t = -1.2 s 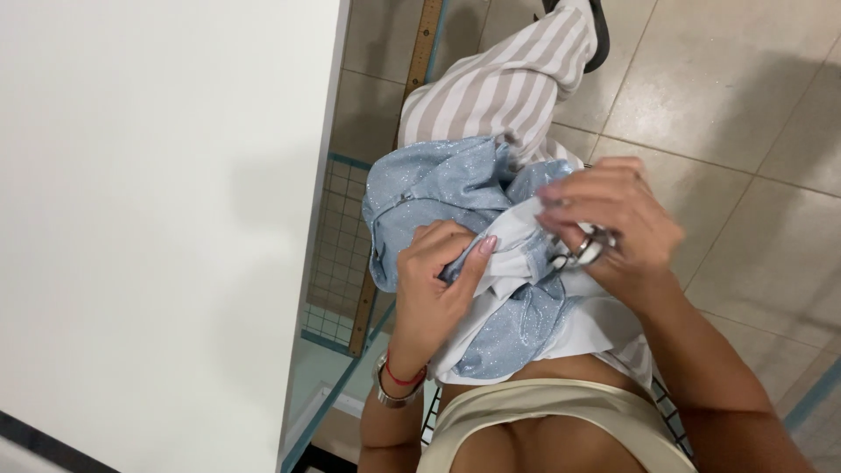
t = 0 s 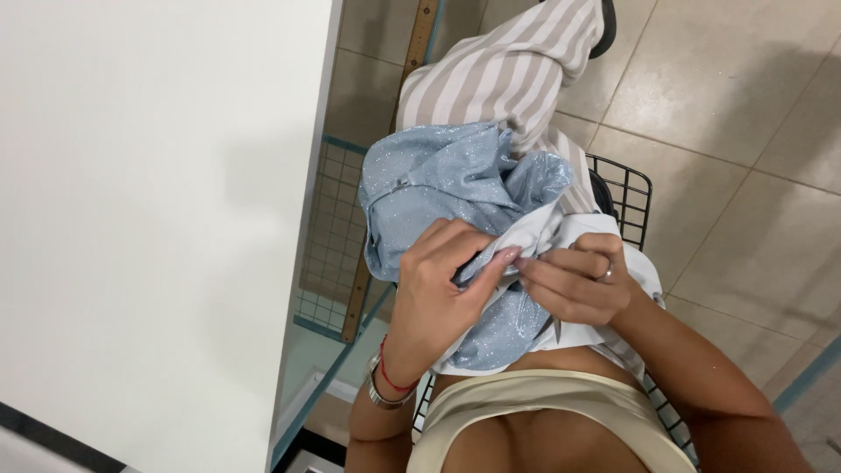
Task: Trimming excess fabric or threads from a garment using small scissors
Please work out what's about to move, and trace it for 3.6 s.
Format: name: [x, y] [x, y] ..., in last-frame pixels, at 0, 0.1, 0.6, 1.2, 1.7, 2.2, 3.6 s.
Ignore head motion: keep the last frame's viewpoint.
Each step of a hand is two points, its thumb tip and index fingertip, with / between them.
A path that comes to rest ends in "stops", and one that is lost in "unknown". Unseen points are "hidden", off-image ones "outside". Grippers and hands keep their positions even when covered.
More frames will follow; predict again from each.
small metal scissors: [560, 302] [560, 300] [563, 288] [566, 271] [585, 244] [588, 241] [606, 271]
left hand: [513, 252]/[506, 254] [509, 249]/[507, 250] [498, 253]/[498, 258] [536, 269]/[532, 249] [500, 260]/[502, 252] [484, 261]/[491, 255] [491, 280]/[475, 265]
right hand: [530, 282]/[527, 287] [527, 275]/[520, 274] [553, 257]/[543, 254] [548, 254]/[544, 246] [542, 225]/[556, 213] [534, 239]/[544, 202] [572, 254]/[575, 249]

